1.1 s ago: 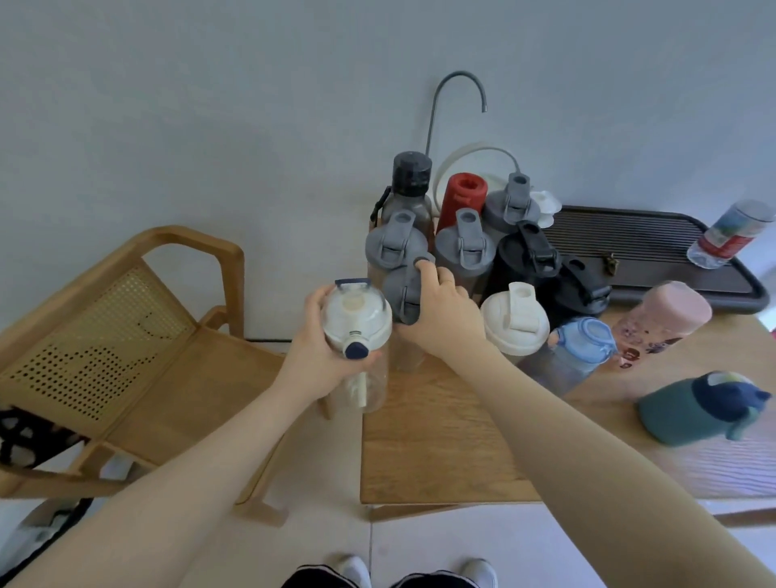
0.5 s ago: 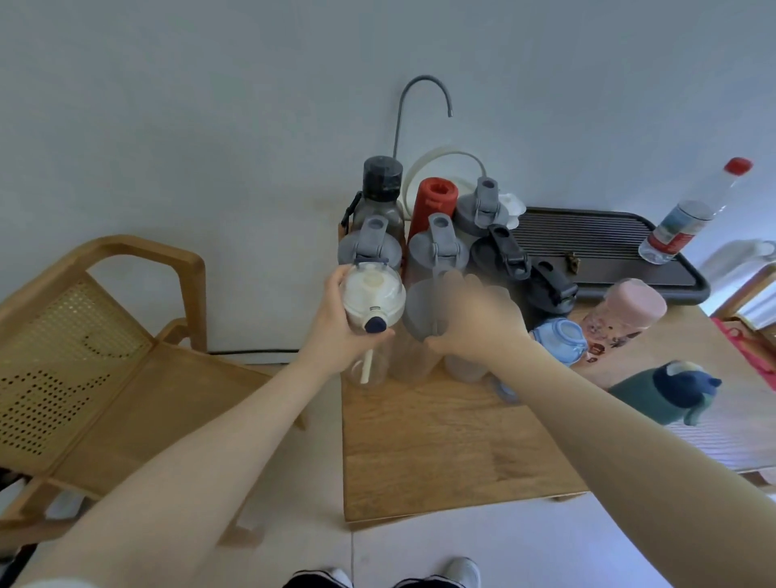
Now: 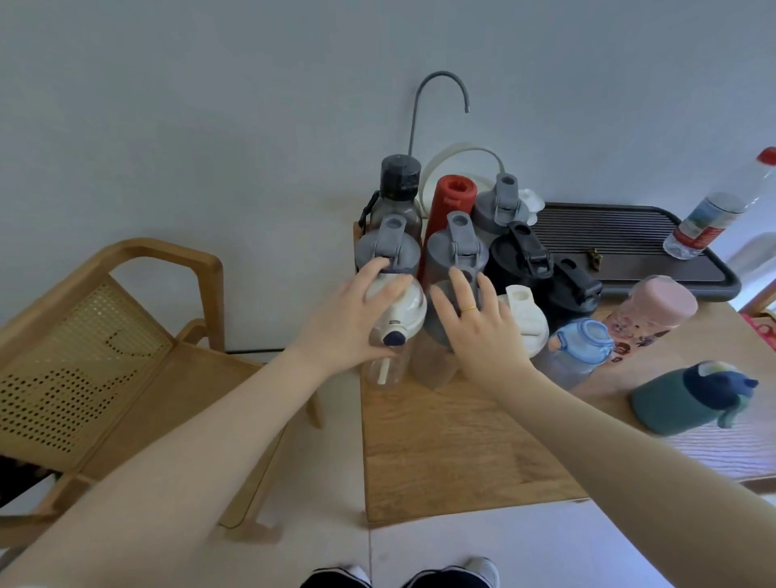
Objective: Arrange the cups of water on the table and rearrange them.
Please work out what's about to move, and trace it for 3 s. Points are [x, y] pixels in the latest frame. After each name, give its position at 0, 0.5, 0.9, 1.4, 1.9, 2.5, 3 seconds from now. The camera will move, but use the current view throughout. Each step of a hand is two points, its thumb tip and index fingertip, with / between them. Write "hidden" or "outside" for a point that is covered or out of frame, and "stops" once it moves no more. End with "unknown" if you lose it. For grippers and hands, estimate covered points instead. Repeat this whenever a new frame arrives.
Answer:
clear straw bottle with white lid: [392, 329] [392, 319] [385, 313] stops
clear shaker with gray lid: [441, 332] [442, 325] [458, 322] stops
small bottle with light blue lid: [572, 354] [572, 354] [572, 354] [594, 350] [609, 351] [622, 350] [639, 351]
pink cartoon bottle: [646, 315] [646, 315] [646, 315] [646, 315] [647, 320] [642, 295] [642, 295]
teal bottle with navy lid: [691, 398] [691, 398] [691, 398] [691, 398] [691, 398] [691, 398] [676, 392]
left hand: [399, 347]/[410, 268] [407, 336]/[399, 269] [471, 336]/[474, 290] [549, 383]/[546, 326] [593, 370]/[591, 326] [609, 345]/[602, 301] [626, 353]/[616, 304]
right hand: [468, 357]/[448, 298] [428, 360]/[449, 286] [562, 342]/[587, 310] [566, 358]/[583, 307] [652, 325]/[651, 267] [651, 311]/[654, 250] [690, 391]/[663, 352]

